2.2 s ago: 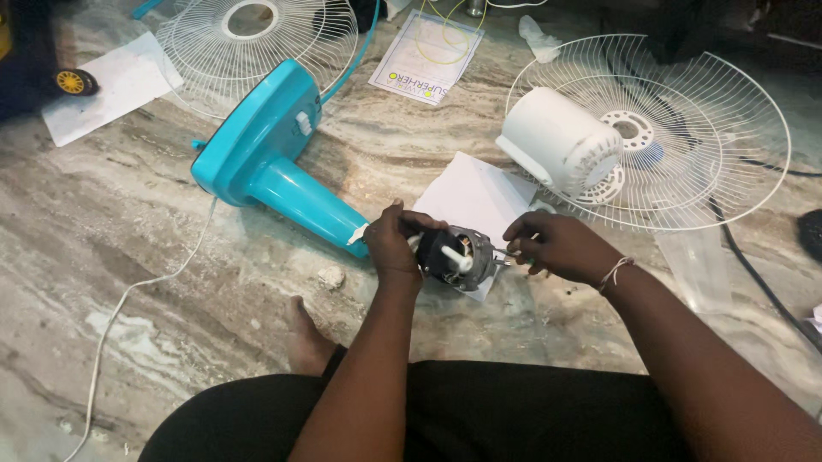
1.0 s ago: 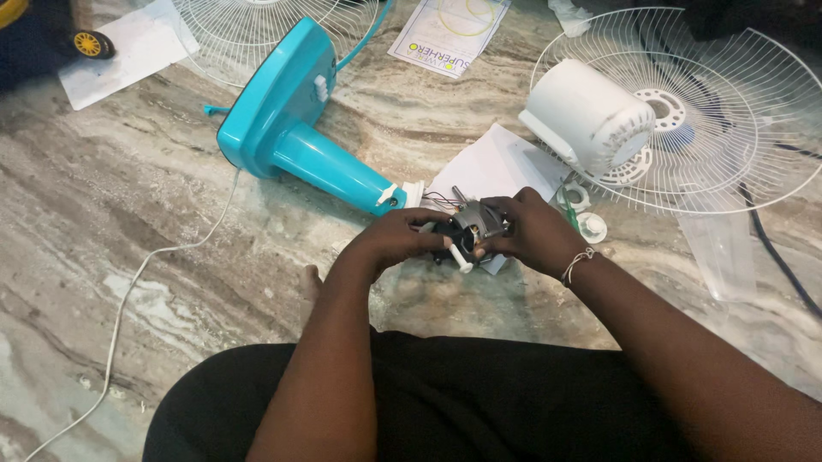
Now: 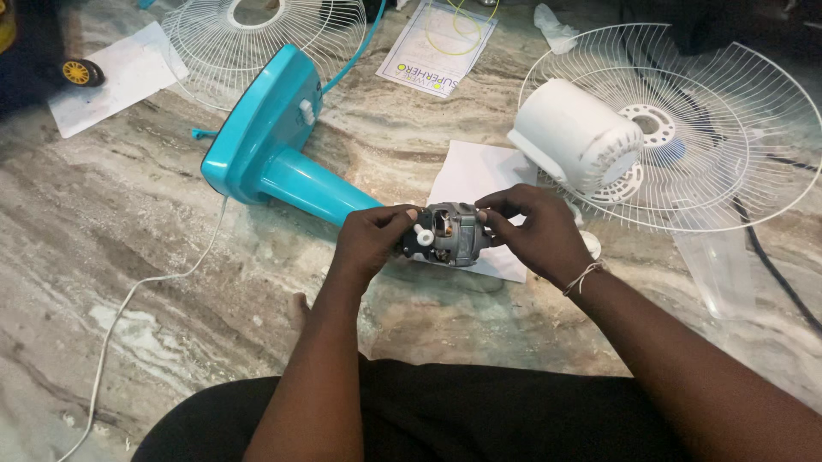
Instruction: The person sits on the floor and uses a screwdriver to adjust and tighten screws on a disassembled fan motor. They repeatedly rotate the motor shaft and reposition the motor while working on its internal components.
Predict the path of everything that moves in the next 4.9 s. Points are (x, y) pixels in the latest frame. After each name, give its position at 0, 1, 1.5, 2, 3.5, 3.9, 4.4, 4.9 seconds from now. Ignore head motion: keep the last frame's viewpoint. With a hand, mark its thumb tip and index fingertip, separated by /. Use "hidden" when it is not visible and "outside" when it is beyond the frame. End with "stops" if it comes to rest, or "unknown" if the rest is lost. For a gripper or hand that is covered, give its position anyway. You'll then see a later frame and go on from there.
grey fan motor with black gearbox: (446, 234) (440, 219) (437, 219) (447, 227) (456, 225) stops
left hand: (413, 214)/(415, 212) (402, 193)/(406, 196) (404, 190)/(408, 194) (419, 202)/(414, 197) (435, 209)/(430, 203) (442, 206)/(434, 198) (441, 203)/(430, 201) (448, 199)/(434, 202)
right hand: (480, 217)/(481, 207) (632, 260)/(629, 259) (589, 293)/(585, 283) (581, 281)/(575, 275) (552, 264)/(555, 259) (548, 254)/(554, 253) (478, 221)/(489, 240) (481, 242)/(479, 222)

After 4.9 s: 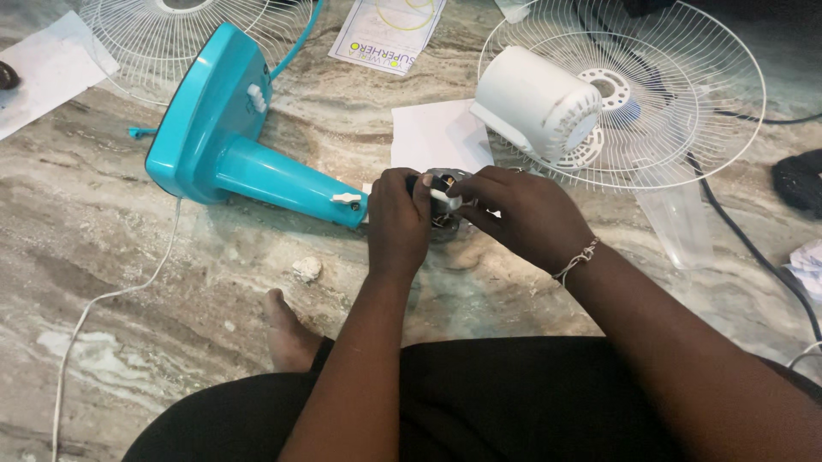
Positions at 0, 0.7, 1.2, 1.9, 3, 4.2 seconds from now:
grey fan motor with black gearbox: (443, 201) (454, 192) (460, 178) stops
left hand: (429, 175)/(414, 180) (446, 181)/(434, 157) (448, 162)/(441, 145) (442, 160)/(443, 143) (441, 162)/(438, 147) (448, 159)/(422, 152)
right hand: (466, 215)/(462, 195) (474, 165)/(476, 161) (473, 136)/(468, 127) (468, 133)/(474, 131) (573, 221)/(571, 219) (549, 210)/(552, 210)

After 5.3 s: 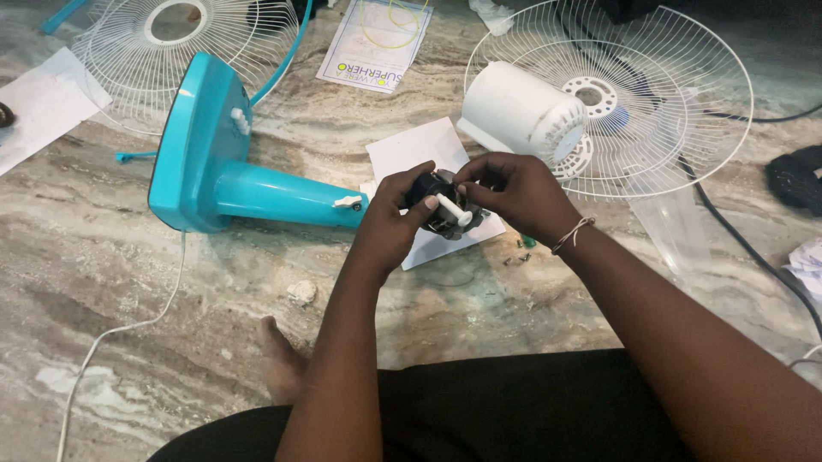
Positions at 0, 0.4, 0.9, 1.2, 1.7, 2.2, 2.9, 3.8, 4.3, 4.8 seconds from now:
left hand: (438, 200)/(432, 164) (428, 201)/(427, 175) (426, 197)/(425, 182) (429, 202)/(423, 188) (427, 199)/(424, 185) (428, 196)/(425, 185) (425, 193)/(424, 181) (425, 188)/(424, 179) (422, 194)/(420, 184) (417, 189)/(400, 187)
right hand: (462, 193)/(460, 184) (448, 197)/(444, 186) (438, 203)/(438, 193) (436, 207)/(439, 193) (436, 208)/(438, 189) (452, 196)/(457, 188) (412, 333)/(410, 327) (551, 243)/(545, 237) (520, 250)/(520, 248) (522, 251)/(522, 242)

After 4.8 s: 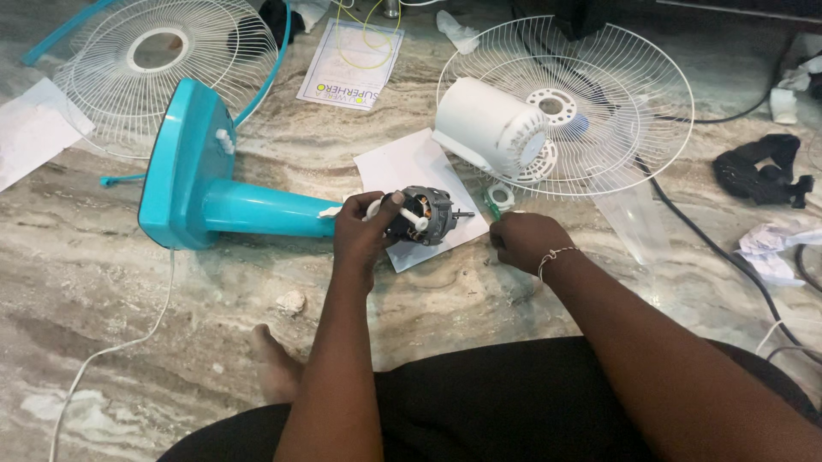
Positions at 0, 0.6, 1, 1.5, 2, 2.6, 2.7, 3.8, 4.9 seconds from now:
green-handled screwdriver: (492, 209) hidden hidden hidden hidden hidden hidden (491, 189) (466, 215)
right hand: (502, 253)/(502, 244) (460, 216)/(460, 212) (426, 201)/(423, 191) (425, 199)/(424, 194) (419, 198)/(421, 187) (419, 200)/(419, 191) (423, 200)/(419, 190) (495, 203)/(507, 199) (456, 220)/(455, 206)

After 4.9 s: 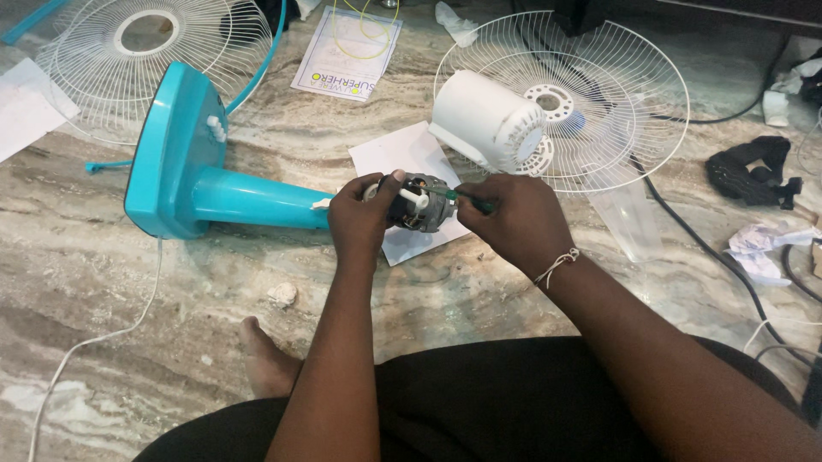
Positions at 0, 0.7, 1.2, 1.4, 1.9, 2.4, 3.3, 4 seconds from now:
green-handled screwdriver: (470, 200) (455, 189) (454, 189) (442, 190) (448, 194) (442, 194) hidden hidden
left hand: (399, 173)/(386, 179) (399, 170)/(385, 177) (400, 170)/(386, 177) (400, 171)/(386, 177) (399, 170)/(385, 175) (396, 177)/(385, 173) (412, 186)/(402, 158) (413, 176)/(409, 160)
right hand: (458, 207)/(457, 194) (451, 197)/(460, 187) (444, 192)/(459, 185) (445, 189)/(460, 201) (440, 202)/(459, 199) (453, 192)/(454, 215) (463, 180)/(469, 200) (437, 181)/(447, 168)

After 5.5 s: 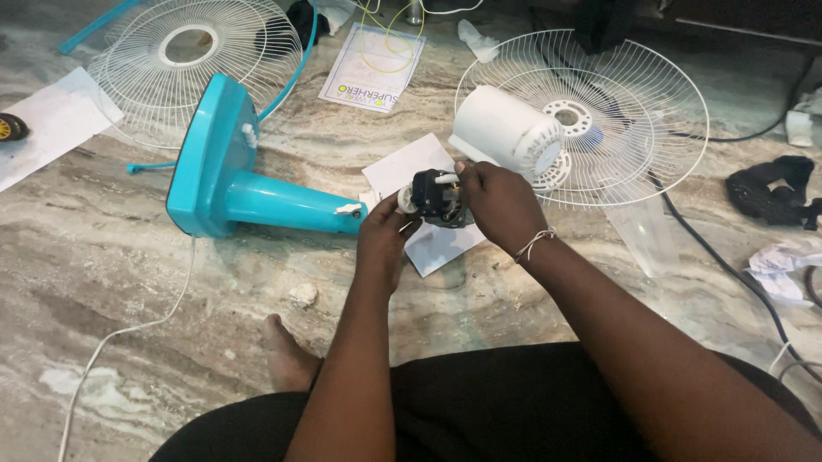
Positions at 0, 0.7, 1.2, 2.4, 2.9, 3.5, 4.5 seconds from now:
grey fan motor with black gearbox: (437, 199) (481, 183) (478, 186) (467, 182) (461, 180) (446, 183) (433, 186)
left hand: (405, 208)/(411, 192) (460, 198)/(450, 173) (446, 197)/(445, 175) (475, 206)/(447, 160) (467, 203)/(439, 163) (475, 200)/(433, 147) (457, 189)/(408, 173)
right hand: (458, 166)/(468, 190) (536, 144)/(530, 165) (531, 153)/(526, 167) (520, 162)/(511, 151) (507, 160)/(503, 147) (495, 154)/(493, 167) (484, 175)/(485, 158)

